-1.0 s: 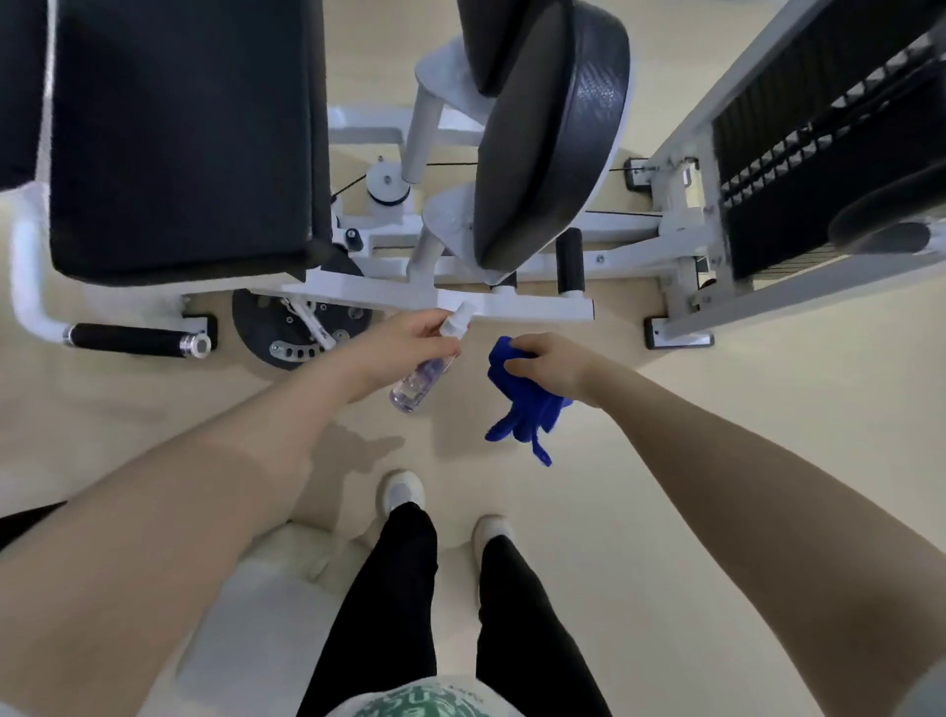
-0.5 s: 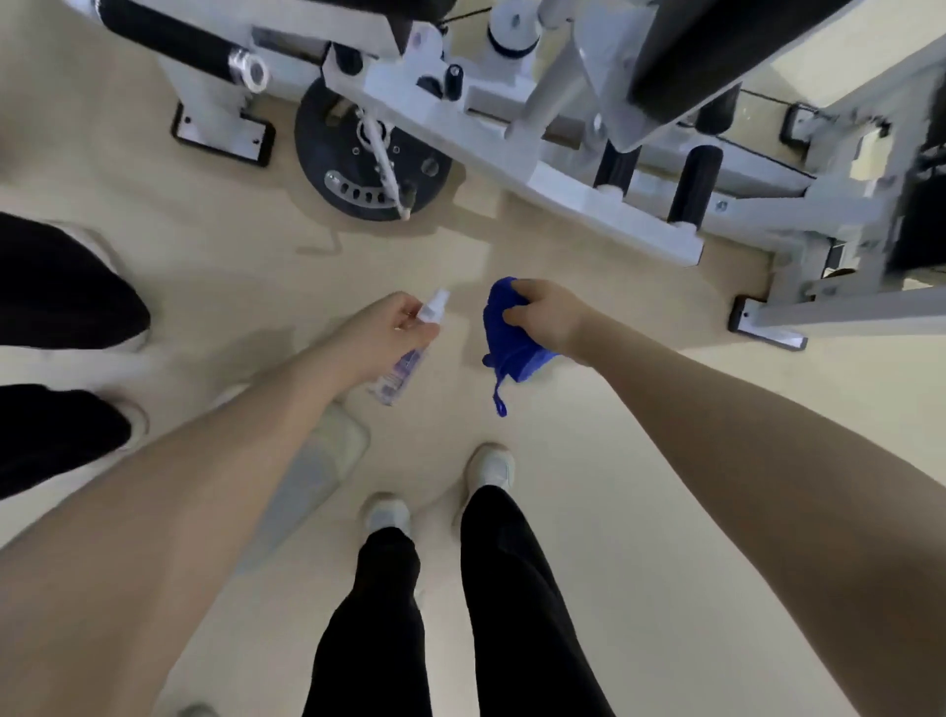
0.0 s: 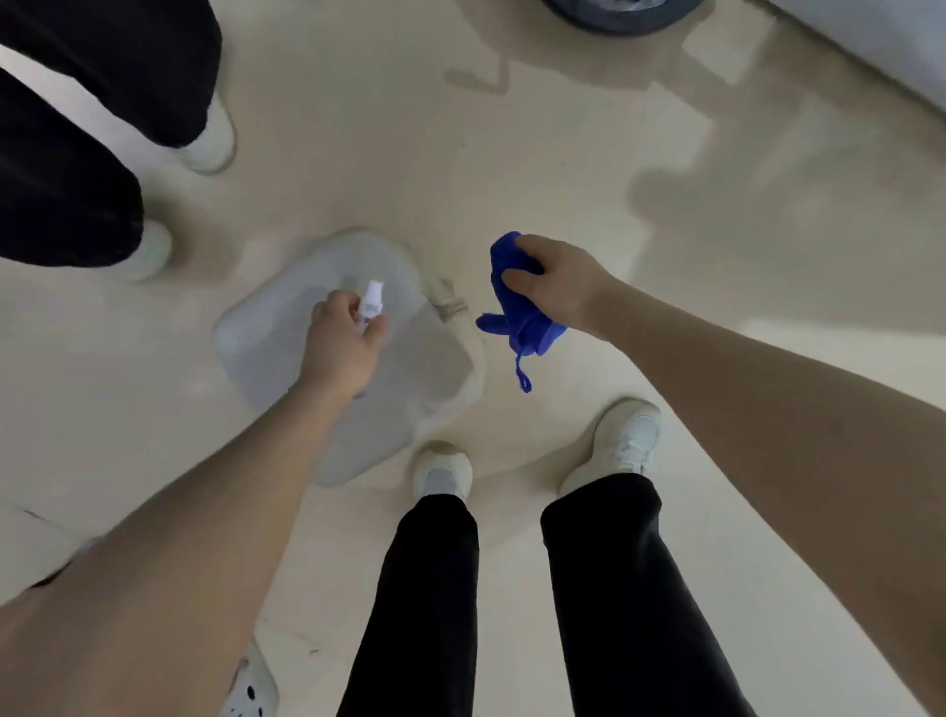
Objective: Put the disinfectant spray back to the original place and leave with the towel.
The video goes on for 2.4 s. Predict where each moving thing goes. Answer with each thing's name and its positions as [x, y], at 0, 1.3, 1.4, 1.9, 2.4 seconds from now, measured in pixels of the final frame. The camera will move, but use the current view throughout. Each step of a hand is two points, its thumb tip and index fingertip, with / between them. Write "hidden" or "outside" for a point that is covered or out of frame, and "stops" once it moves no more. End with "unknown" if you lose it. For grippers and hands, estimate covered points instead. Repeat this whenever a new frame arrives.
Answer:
small clear disinfectant spray bottle: [365, 318] [368, 511] [368, 511] hidden hidden
blue towel: [522, 300] outside hidden hidden hidden
left hand: [382, 316]/[364, 325] outside outside unknown
right hand: [514, 275]/[516, 279] outside unknown

